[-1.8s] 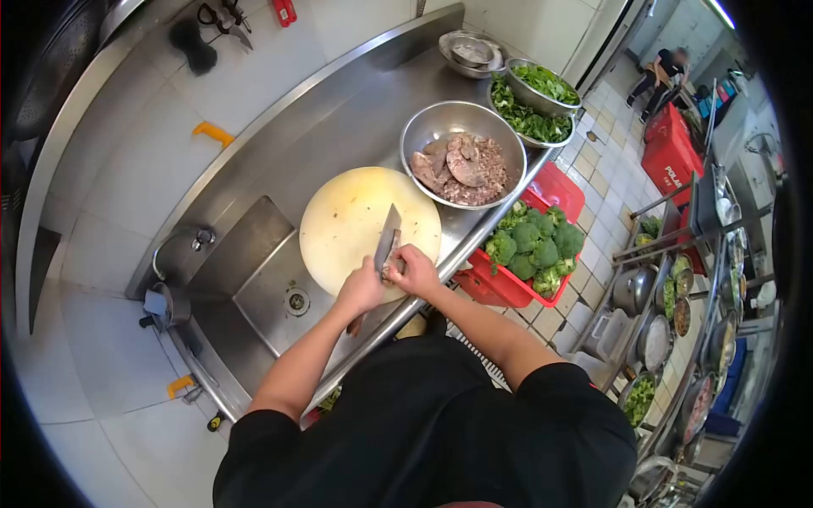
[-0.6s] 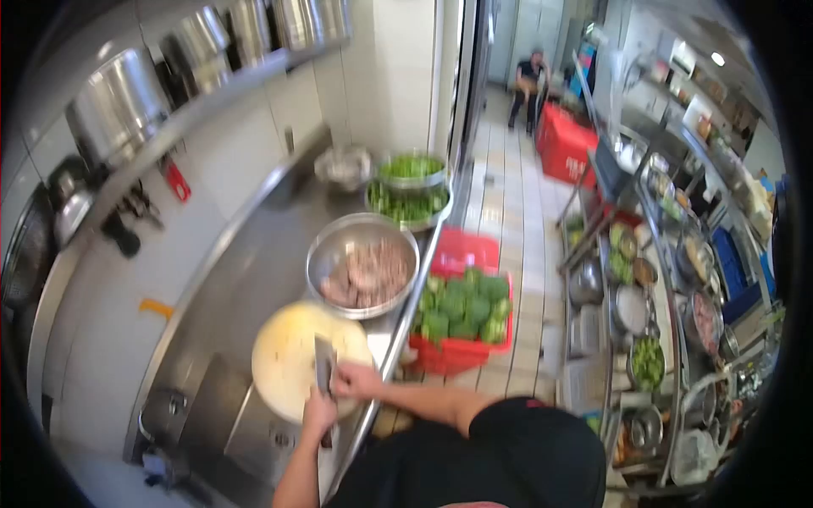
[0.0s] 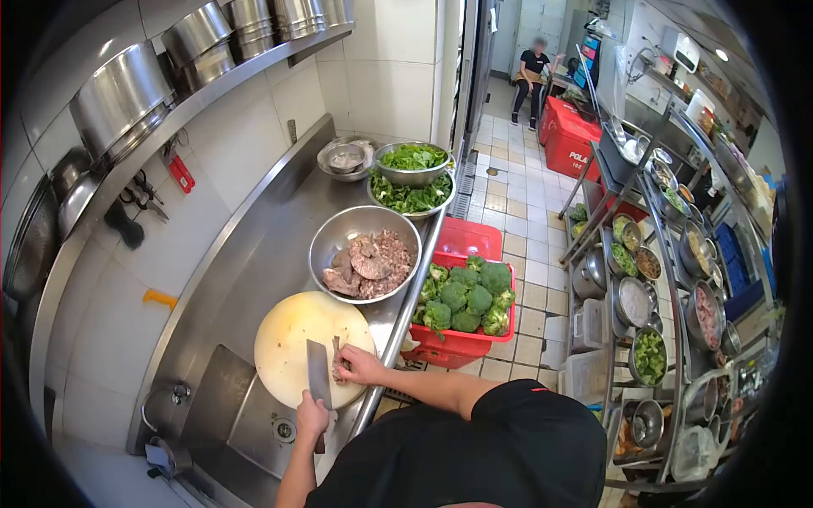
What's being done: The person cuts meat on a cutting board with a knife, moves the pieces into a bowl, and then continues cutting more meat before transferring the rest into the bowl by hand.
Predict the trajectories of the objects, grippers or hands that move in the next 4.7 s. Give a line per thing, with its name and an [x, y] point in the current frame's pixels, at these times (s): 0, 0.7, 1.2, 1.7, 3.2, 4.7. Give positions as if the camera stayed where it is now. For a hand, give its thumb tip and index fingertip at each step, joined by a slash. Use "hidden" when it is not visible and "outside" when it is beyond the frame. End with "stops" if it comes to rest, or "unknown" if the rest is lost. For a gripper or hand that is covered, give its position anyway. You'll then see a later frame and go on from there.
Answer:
steel cleaver with wooden handle: [319, 378] [320, 375] [320, 370] [330, 372] [327, 367] [291, 354]
left hand: [322, 402]/[311, 399] [325, 402]/[312, 394] [323, 396]/[312, 389] [332, 400]/[323, 395] [328, 394]/[318, 387] [354, 365]/[360, 356]

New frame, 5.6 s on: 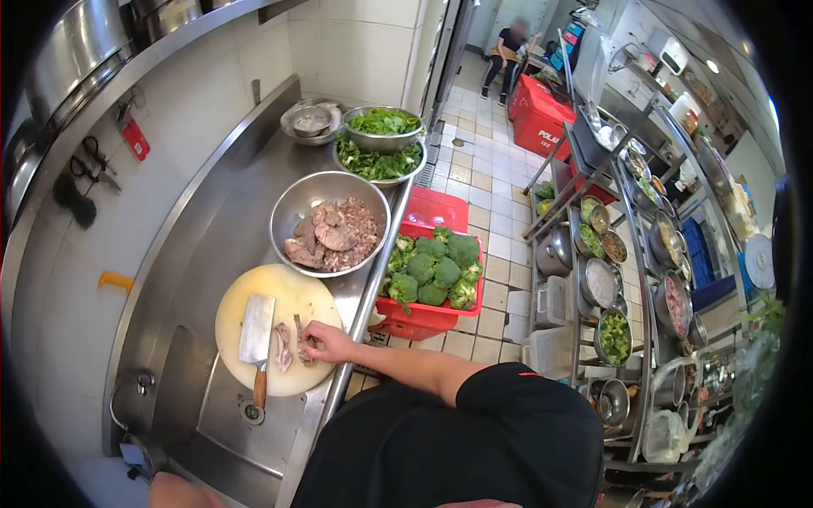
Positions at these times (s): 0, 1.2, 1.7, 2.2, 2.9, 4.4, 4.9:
steel cleaver with wooden handle: [257, 337] [257, 337] [257, 337] [256, 336] [248, 331] [292, 330] [289, 329]
left hand: outside outside outside [257, 364]/[239, 353] [253, 361]/[243, 354] [299, 366]/[291, 362] [297, 363]/[288, 361]

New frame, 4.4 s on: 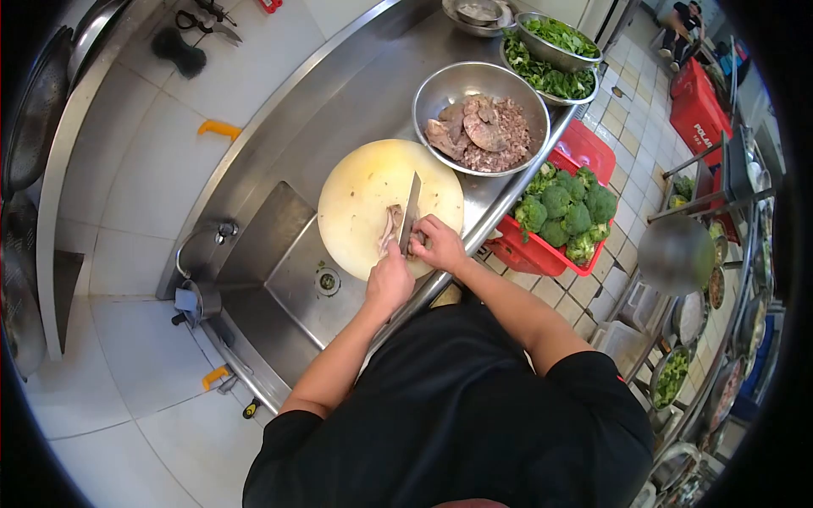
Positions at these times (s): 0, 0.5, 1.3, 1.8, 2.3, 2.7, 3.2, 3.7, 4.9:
steel cleaver with wooden handle: [409, 218] [406, 216] [407, 227] [405, 237] [402, 237] [396, 234] [403, 245] [397, 249] [400, 238]
left hand: [403, 259]/[394, 252] [401, 255]/[392, 249] [403, 265]/[393, 259] [399, 274]/[391, 266] [394, 274]/[387, 266] [383, 277]/[378, 262] [392, 281]/[384, 274] [387, 288]/[377, 279] [389, 272]/[381, 263]
right hand: [414, 243]/[416, 230] [414, 241]/[416, 229] [413, 245]/[417, 232] [412, 244]/[417, 232] [412, 247]/[416, 236] [412, 247]/[417, 235] [418, 260]/[414, 241] [436, 248]/[425, 235] [416, 252]/[406, 238]

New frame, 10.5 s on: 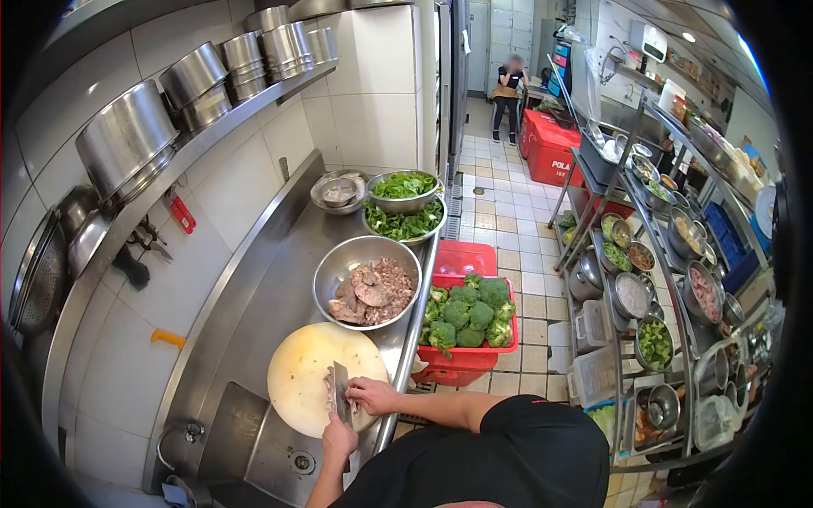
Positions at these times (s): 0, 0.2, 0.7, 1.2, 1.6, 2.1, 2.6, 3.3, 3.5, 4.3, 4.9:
steel cleaver with wooden handle: [342, 395] [342, 395] [344, 413] [335, 391] [340, 410] [340, 395] [341, 389] [348, 409] [348, 399] stops
left hand: [348, 425]/[335, 419] [348, 425]/[335, 419] [349, 442]/[337, 439] [340, 421]/[331, 415] [343, 440]/[336, 438] [344, 422]/[334, 420] [343, 416]/[336, 413] [355, 436]/[344, 432] [354, 425]/[343, 422] [354, 427]/[341, 423] unknown

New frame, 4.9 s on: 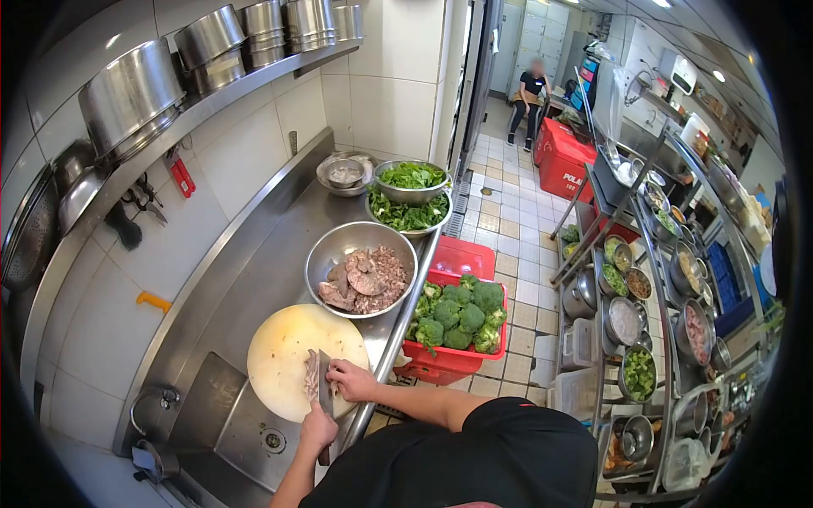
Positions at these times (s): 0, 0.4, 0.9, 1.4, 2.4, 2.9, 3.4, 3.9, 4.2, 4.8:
steel cleaver with wooden handle: [325, 386] [325, 386] [326, 385] [325, 383] [323, 373] [316, 387] [309, 377] [300, 379] stops

